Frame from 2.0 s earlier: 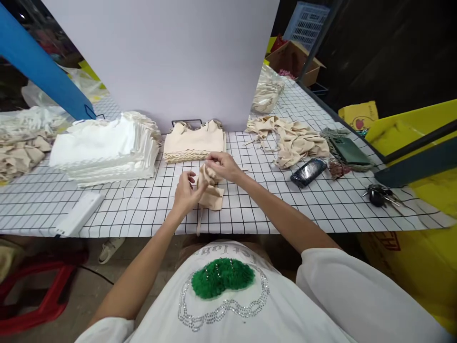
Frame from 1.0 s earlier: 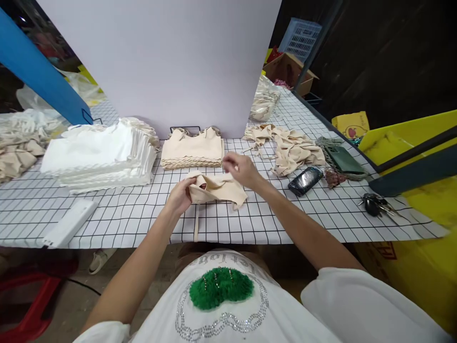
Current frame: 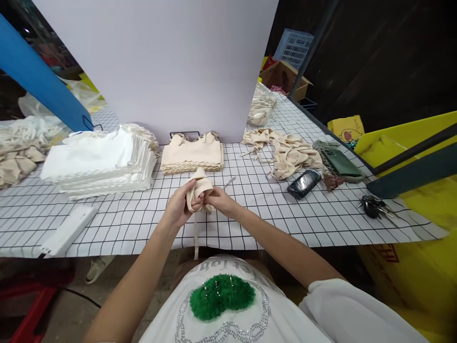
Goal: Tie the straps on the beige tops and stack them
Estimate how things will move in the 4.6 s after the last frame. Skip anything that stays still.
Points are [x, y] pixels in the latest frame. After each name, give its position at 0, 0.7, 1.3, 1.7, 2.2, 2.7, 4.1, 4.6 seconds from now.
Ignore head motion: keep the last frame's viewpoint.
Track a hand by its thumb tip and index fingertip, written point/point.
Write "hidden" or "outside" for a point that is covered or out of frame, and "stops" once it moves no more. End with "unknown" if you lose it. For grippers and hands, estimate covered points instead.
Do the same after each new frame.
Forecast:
beige strappy top: [199, 191] [198, 197] [207, 193] [221, 191] [218, 181] [215, 188] [215, 171] [211, 104]
left hand: [200, 180]/[203, 182] [187, 176]/[182, 187] [212, 165]/[201, 182] [213, 181]/[212, 178] [197, 172]/[191, 175] [195, 185]/[190, 188] [153, 160]/[148, 165] [151, 91]/[149, 90]
right hand: [196, 200]/[198, 199] [222, 180]/[219, 178] [215, 191]/[202, 184] [215, 182]/[221, 180] [249, 158]/[252, 160] [246, 151]/[248, 151] [285, 149]/[291, 153] [267, 92]/[273, 89]

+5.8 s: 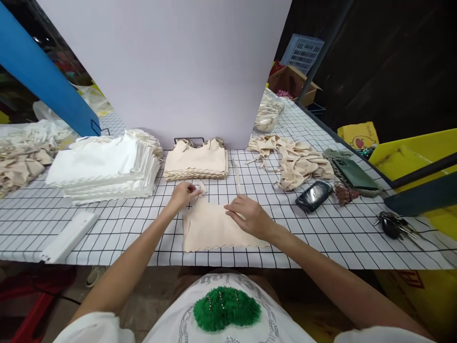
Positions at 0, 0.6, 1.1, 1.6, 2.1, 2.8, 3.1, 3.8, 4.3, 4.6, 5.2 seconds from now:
left hand: [201, 191]/[195, 192] [202, 193]/[199, 194] [213, 194]/[216, 207] [209, 198]/[213, 200] [205, 195]/[213, 206] [209, 206]/[209, 209] [205, 216]/[201, 211] [207, 208]/[206, 212] [204, 215]/[201, 212] [205, 220]/[201, 217] [206, 219]/[206, 219]
right hand: [229, 212]/[223, 212] [207, 183]/[211, 182] [212, 204]/[215, 199] [203, 217]/[209, 219] [211, 203]/[214, 209] [206, 209]/[206, 210] [209, 204]/[210, 205] [206, 207]/[203, 212] [207, 208]/[208, 210] [208, 209]/[207, 211] [206, 213]/[205, 215]

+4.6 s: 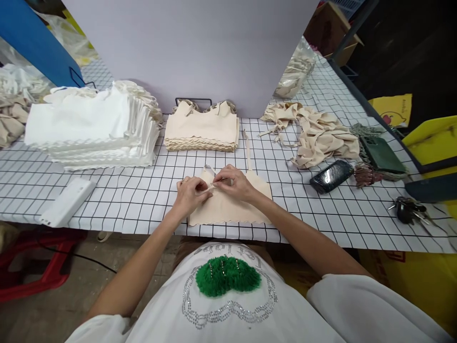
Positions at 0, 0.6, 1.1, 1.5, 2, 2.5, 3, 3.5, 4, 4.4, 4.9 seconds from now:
beige strappy top: [228, 207] [228, 207] [227, 208] [227, 208] [226, 208] [229, 207] [232, 202] [224, 198] [230, 199] stops
left hand: [210, 193]/[205, 191] [211, 192]/[211, 193] [211, 192]/[210, 193] [211, 192]/[210, 194] [211, 192]/[210, 194] [212, 193]/[210, 195] [210, 189]/[209, 191] [211, 214]/[210, 189] [214, 216]/[222, 197] unknown
right hand: [214, 183]/[213, 185] [212, 187]/[211, 189] [212, 187]/[211, 190] [211, 188]/[211, 191] [211, 188]/[211, 191] [215, 186]/[216, 190] [201, 155]/[202, 160] [236, 221]/[233, 191] [243, 222]/[244, 194] [251, 219]/[250, 193] [256, 147]/[255, 153]

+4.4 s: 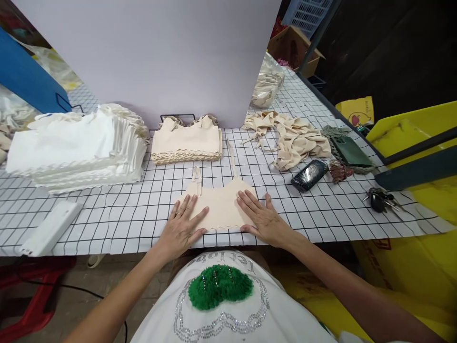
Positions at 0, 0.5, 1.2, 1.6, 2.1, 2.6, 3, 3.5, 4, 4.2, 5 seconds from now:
beige strappy top: [219, 207] [222, 208] [221, 210] [222, 211] [223, 211] [224, 213] [225, 212] [227, 211] [227, 213] stops
right hand: [240, 225]/[236, 200] [239, 156]/[238, 162] [232, 160]/[228, 164] [234, 165]/[230, 169] [239, 171]/[233, 171] [227, 185]/[222, 182] [229, 181]/[230, 183] [236, 185]/[235, 190] [235, 192]/[237, 197] [234, 193]/[238, 199] [228, 193]/[230, 199]

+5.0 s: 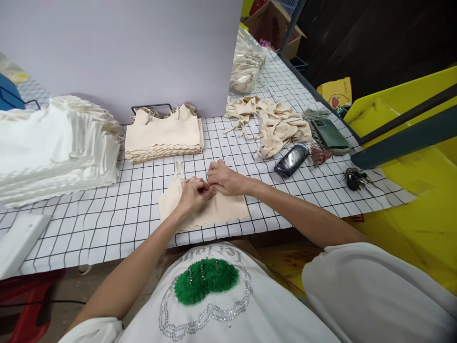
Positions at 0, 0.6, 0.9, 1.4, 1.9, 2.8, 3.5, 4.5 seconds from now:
beige strappy top: [211, 208] [215, 206] [211, 206] [199, 222] stops
beige strappy top: hidden hidden hidden [282, 120] [298, 71] [196, 148] [196, 157] [190, 167]
left hand: [214, 191]/[208, 195] [215, 191]/[212, 188] [203, 219]/[201, 192] [201, 195]/[204, 175] [225, 154]/[226, 145] [182, 133]/[181, 135] [168, 146]/[168, 139] [179, 154]/[177, 160]
right hand: [212, 186]/[215, 192] [204, 149]/[211, 157] [220, 203]/[208, 183] [284, 107]/[280, 115] outside unknown

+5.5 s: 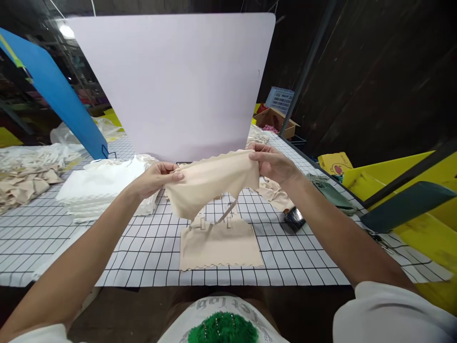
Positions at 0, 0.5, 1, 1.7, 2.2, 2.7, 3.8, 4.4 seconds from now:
beige strappy top: [212, 181] [216, 174] [214, 178] [218, 210] [217, 237] [218, 237] [215, 241] [219, 240]
left hand: [184, 176]/[178, 178] [170, 160]/[165, 167] [172, 152]/[166, 164] [185, 208]/[187, 210] [181, 250]/[193, 252] [189, 259]/[198, 255] [196, 206]/[194, 208] [194, 212]/[196, 214]
right hand: [247, 156]/[251, 157] [266, 157]/[266, 160] [262, 163]/[262, 164] [250, 212]/[243, 212] [256, 254]/[252, 258] [251, 254]/[250, 257] [213, 212]/[211, 217] [201, 209]/[206, 209]

